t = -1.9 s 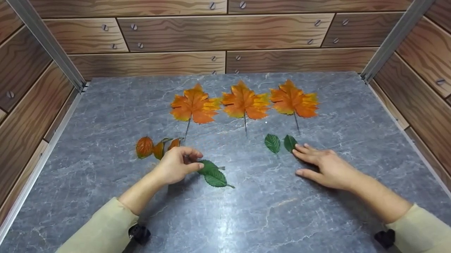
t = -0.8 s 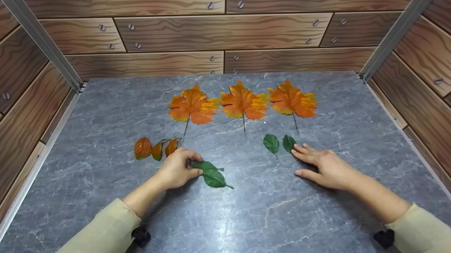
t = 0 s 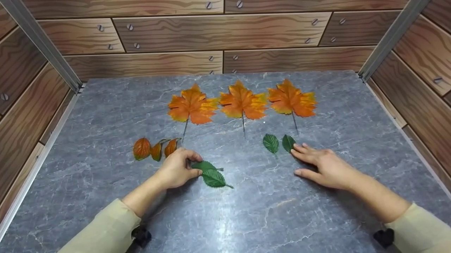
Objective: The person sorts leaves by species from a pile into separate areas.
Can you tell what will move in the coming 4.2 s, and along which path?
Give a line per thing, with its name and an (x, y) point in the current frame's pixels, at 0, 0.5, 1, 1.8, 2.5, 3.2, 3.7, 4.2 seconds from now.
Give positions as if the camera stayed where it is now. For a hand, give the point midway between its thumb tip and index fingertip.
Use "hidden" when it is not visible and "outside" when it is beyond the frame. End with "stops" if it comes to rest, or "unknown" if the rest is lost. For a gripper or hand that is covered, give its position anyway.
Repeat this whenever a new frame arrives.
smooth green leaf: (204, 167) (204, 166) (204, 167) (204, 167) (203, 166) (205, 156) (216, 146) (232, 138)
left hand: (209, 170) (210, 170) (209, 171) (208, 171) (208, 172) (212, 163) (223, 152) (240, 143)

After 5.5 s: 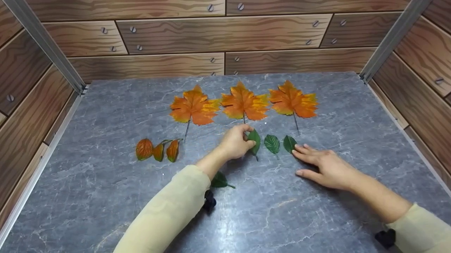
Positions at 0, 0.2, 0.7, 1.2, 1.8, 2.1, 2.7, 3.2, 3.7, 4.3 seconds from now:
veined green leaf: (218, 180) (218, 180) (218, 180) (218, 180) (218, 180) (218, 180) (218, 180) (215, 179) (214, 179) (218, 157)
left hand: (261, 140) (260, 142) (260, 143) (258, 139) (235, 148) (227, 159) (220, 176) (219, 182) (220, 181) (228, 162)

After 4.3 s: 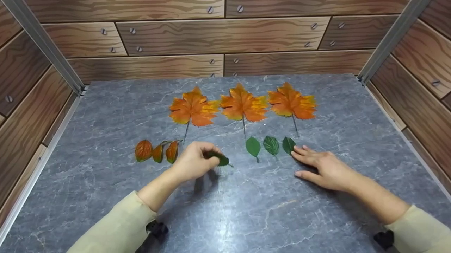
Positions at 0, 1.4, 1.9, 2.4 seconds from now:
veined green leaf: (218, 158) (239, 135) (237, 145) hidden
left hand: (227, 163) (242, 136) (241, 145) unknown

